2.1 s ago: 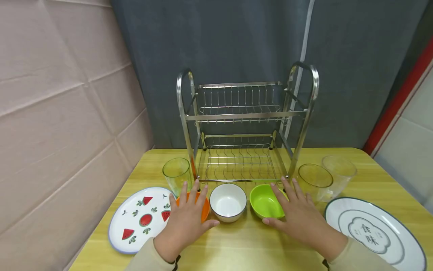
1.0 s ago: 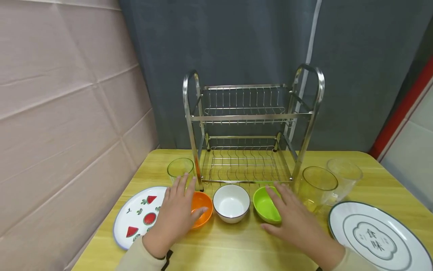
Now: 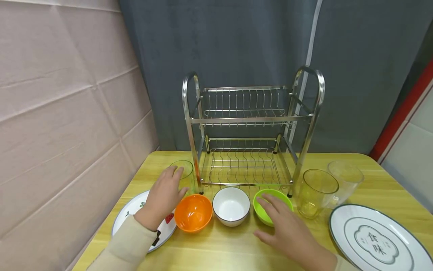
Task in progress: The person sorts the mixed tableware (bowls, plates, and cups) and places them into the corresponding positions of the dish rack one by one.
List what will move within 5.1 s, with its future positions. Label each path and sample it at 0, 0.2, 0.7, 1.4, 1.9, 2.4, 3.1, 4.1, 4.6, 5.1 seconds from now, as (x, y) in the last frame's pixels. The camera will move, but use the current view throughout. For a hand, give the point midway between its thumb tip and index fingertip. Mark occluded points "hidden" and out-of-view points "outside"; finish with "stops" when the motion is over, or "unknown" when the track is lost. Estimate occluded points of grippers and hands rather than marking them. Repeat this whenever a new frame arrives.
green transparent cup: (184, 178) (184, 178) (184, 178) (182, 178) (176, 178) (170, 176) (174, 177) (210, 184) (220, 178) (231, 176)
left hand: (184, 181) (183, 181) (182, 185) (178, 190) (171, 190) (162, 190) (160, 193) (191, 197) (200, 192) (210, 192)
right hand: (256, 218) (255, 218) (254, 218) (255, 218) (255, 217) (258, 214) (263, 208) (256, 200) (249, 188) (247, 181)

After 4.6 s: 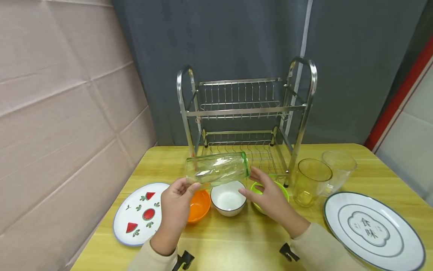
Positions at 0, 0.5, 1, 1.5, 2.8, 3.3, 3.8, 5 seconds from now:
green transparent cup: (217, 169) (228, 167) (229, 167) (230, 165) (237, 159) (233, 154) (229, 151) (225, 148)
left hand: (198, 184) (208, 183) (211, 185) (215, 183) (187, 158) (187, 141) (190, 132) (192, 131)
right hand: (246, 178) (243, 172) (247, 166) (247, 160) (244, 151) (237, 145) (232, 140) (222, 136)

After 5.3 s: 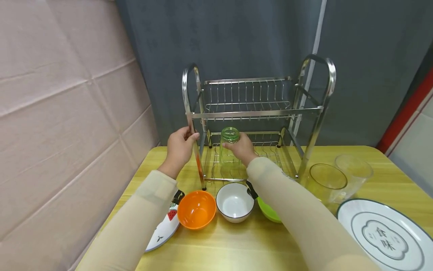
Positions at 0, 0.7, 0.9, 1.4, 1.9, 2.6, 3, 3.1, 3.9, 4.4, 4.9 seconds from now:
green transparent cup: (231, 152) (230, 152) (230, 153) (229, 152) (228, 147) (227, 141) (226, 141) (226, 140) (224, 137) (219, 133) (219, 132)
right hand: (229, 139) (229, 139) (229, 141) (232, 150) (232, 145) (232, 143) (233, 142) (233, 142) (231, 141) (230, 141) (228, 136)

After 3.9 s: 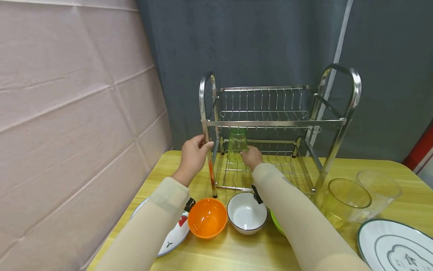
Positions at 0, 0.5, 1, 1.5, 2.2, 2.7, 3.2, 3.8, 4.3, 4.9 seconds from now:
green transparent cup: (237, 145) (233, 141) (232, 140) (230, 139) (231, 139) (230, 139) (234, 143) (233, 143) (235, 143) (238, 145)
right hand: (245, 150) (243, 149) (241, 144) (237, 142) (236, 143) (235, 142) (238, 140) (237, 140) (240, 140) (245, 141)

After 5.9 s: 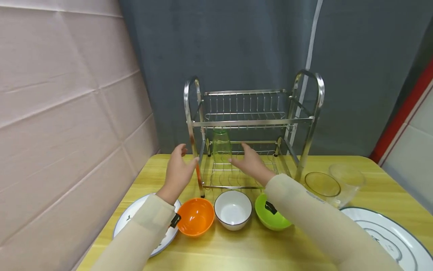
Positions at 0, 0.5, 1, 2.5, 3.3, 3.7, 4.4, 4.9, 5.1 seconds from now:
yellow transparent cup: (321, 188) (321, 188) (321, 188) (321, 188) (321, 188) (321, 188) (321, 188) (316, 196) (315, 196)
left hand: (191, 152) (198, 164) (210, 173) (270, 188) (299, 188) (314, 191) (315, 195) (312, 202) (313, 205)
right hand: (237, 152) (243, 165) (261, 174) (321, 194) (338, 201) (342, 202) (346, 204) stops

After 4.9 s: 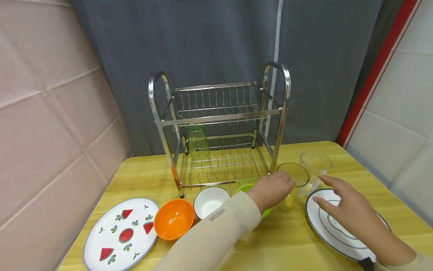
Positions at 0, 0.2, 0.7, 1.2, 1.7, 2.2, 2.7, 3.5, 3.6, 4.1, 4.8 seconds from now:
yellow transparent cup: (291, 184) (290, 185) (291, 187) (291, 184) (278, 182) (259, 178) (240, 169) (236, 168) (236, 169) (238, 169) (240, 166)
left hand: (287, 190) (288, 192) (290, 195) (289, 190) (273, 185) (241, 178) (218, 171) (211, 172) (211, 174) (213, 177) (216, 178)
right hand: (318, 188) (316, 189) (316, 189) (316, 188) (315, 187) (307, 185) (286, 185) (253, 180) (252, 177) (249, 167) (253, 163)

